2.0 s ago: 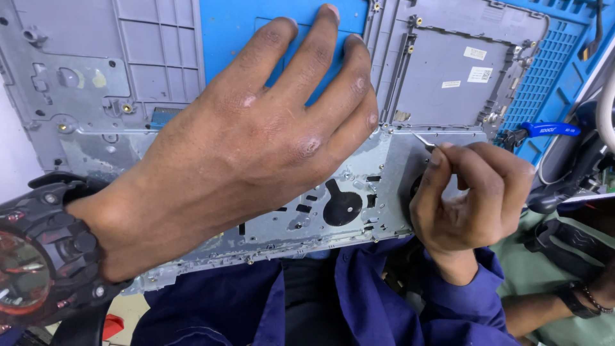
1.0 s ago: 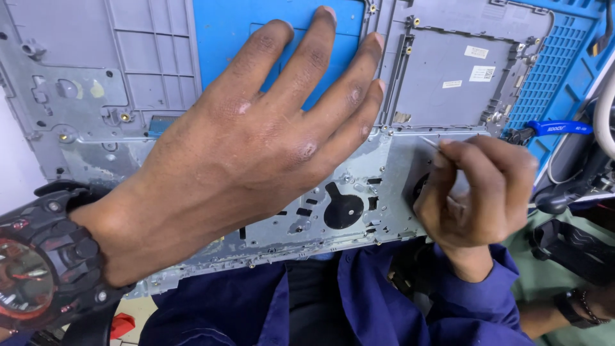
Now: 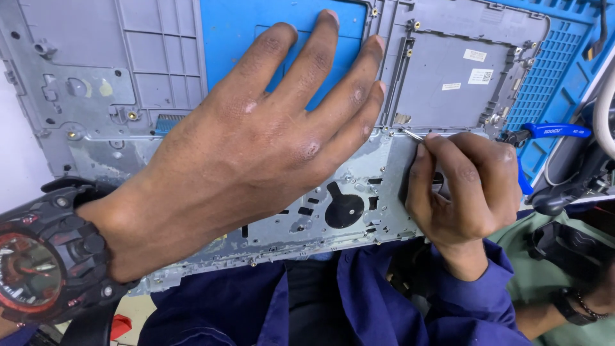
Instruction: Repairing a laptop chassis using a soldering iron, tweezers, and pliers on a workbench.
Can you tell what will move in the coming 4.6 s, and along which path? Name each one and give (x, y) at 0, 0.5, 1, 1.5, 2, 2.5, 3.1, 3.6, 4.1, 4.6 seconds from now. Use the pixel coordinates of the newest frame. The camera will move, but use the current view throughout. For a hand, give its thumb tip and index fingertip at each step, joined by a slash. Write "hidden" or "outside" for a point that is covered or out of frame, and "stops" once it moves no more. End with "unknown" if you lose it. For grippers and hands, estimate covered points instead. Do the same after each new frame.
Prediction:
silver metal tweezers: (417, 137) (417, 137) (416, 139) (417, 138) (423, 139) (434, 147) (418, 140) (426, 143) (417, 141) (416, 139)
right hand: (433, 143)/(432, 138) (430, 143)/(432, 139) (431, 145)/(430, 140) (434, 144)/(433, 140) (436, 146)/(436, 142) (449, 148)/(442, 146) (431, 144)/(435, 142) (437, 147)/(440, 142) (431, 141)/(434, 139) (429, 143)/(432, 139)

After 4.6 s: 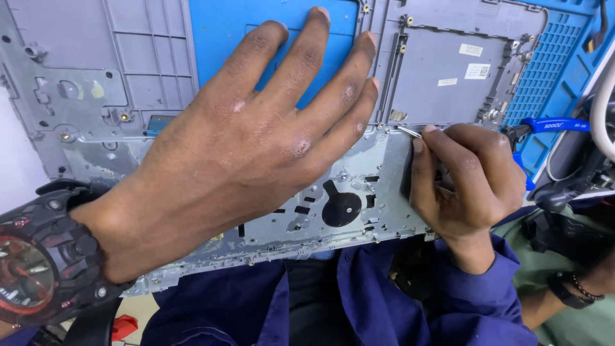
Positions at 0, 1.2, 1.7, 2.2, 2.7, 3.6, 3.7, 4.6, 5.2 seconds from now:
silver metal tweezers: (413, 134) (416, 133) (428, 130) (428, 133) (426, 131) (414, 136) stops
right hand: (426, 137)/(430, 133) (432, 136)/(435, 134) (437, 137)/(443, 134) (437, 138)/(440, 132) (438, 137)/(442, 132) (431, 136)/(434, 133) stops

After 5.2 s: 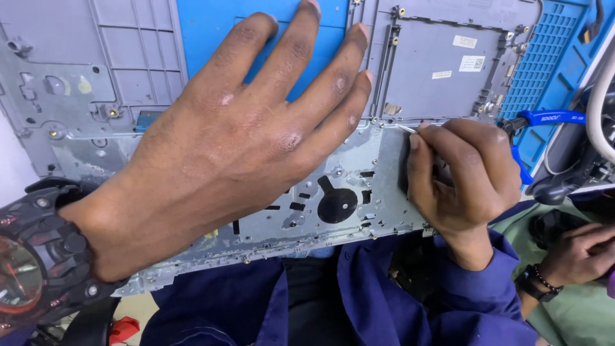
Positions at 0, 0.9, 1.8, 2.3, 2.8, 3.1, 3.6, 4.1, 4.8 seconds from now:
left hand: (323, 98)/(359, 61) (325, 100)/(358, 61) (322, 98)/(357, 61) (328, 98)/(348, 51) (325, 101)/(342, 43) (325, 102)/(340, 46) (323, 101)/(340, 44) (319, 102)/(339, 46) (321, 102)/(336, 47)
right hand: (424, 131)/(428, 129) (420, 130)/(423, 128) (430, 127)/(434, 123) (419, 134)/(420, 130) (415, 126)/(419, 127) (419, 122)/(421, 123) (413, 124)/(416, 122) (418, 129)/(426, 131) (409, 124)/(419, 120)

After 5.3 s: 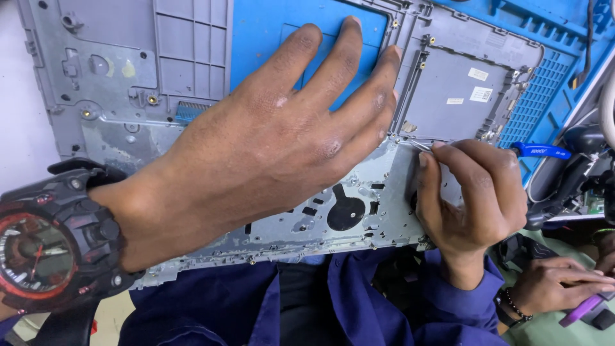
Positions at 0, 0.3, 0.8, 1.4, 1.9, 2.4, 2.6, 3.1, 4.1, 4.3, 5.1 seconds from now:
silver metal tweezers: (423, 147) (421, 142) (421, 142) (422, 146) (420, 149) (420, 142) (423, 143) (420, 141) (429, 151) (415, 142) (437, 149)
right hand: (433, 148)/(438, 148) (430, 145)/(437, 144) (434, 145)/(439, 145) (429, 149)/(438, 146) (428, 152)/(434, 148) (432, 147)/(436, 146) (433, 147)/(440, 146) (429, 144)/(434, 143) (443, 156)/(446, 150) (430, 147)/(431, 144) (449, 155)/(454, 149)

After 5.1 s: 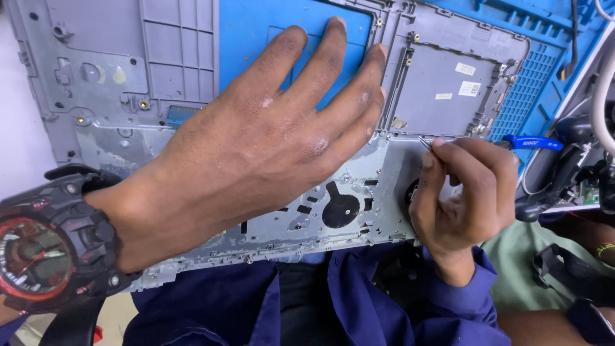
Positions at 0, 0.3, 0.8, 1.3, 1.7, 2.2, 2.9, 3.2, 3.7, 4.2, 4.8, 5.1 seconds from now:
silver metal tweezers: (427, 145) (478, 210) (479, 265) (445, 260) (425, 234) (422, 228) (410, 228) (420, 234) (424, 229) stops
left hand: (344, 115)/(372, 71) (326, 120)/(372, 78) (327, 117)/(371, 76) (327, 129)/(376, 85) (340, 128)/(381, 87) (335, 129)/(380, 86) (340, 123)/(376, 83) stops
right hand: (438, 150)/(442, 144) (470, 220)/(471, 224) (470, 235)/(470, 219) (422, 211)/(441, 217) (403, 169)/(417, 197) (401, 167)/(412, 189) (395, 165)/(405, 185) (399, 172)/(411, 191) (399, 174)/(414, 194) (401, 170)/(415, 196) (398, 172)/(409, 189) (396, 169)/(411, 193)

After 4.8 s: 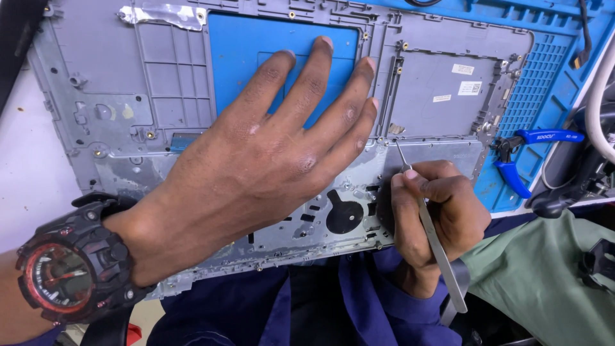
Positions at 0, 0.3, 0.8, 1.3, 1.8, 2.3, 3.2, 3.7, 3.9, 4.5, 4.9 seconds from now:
silver metal tweezers: (430, 231) (429, 230) (436, 228) (435, 228) (439, 227) (439, 228) (439, 226) (447, 233) (440, 227) (437, 225) (430, 227)

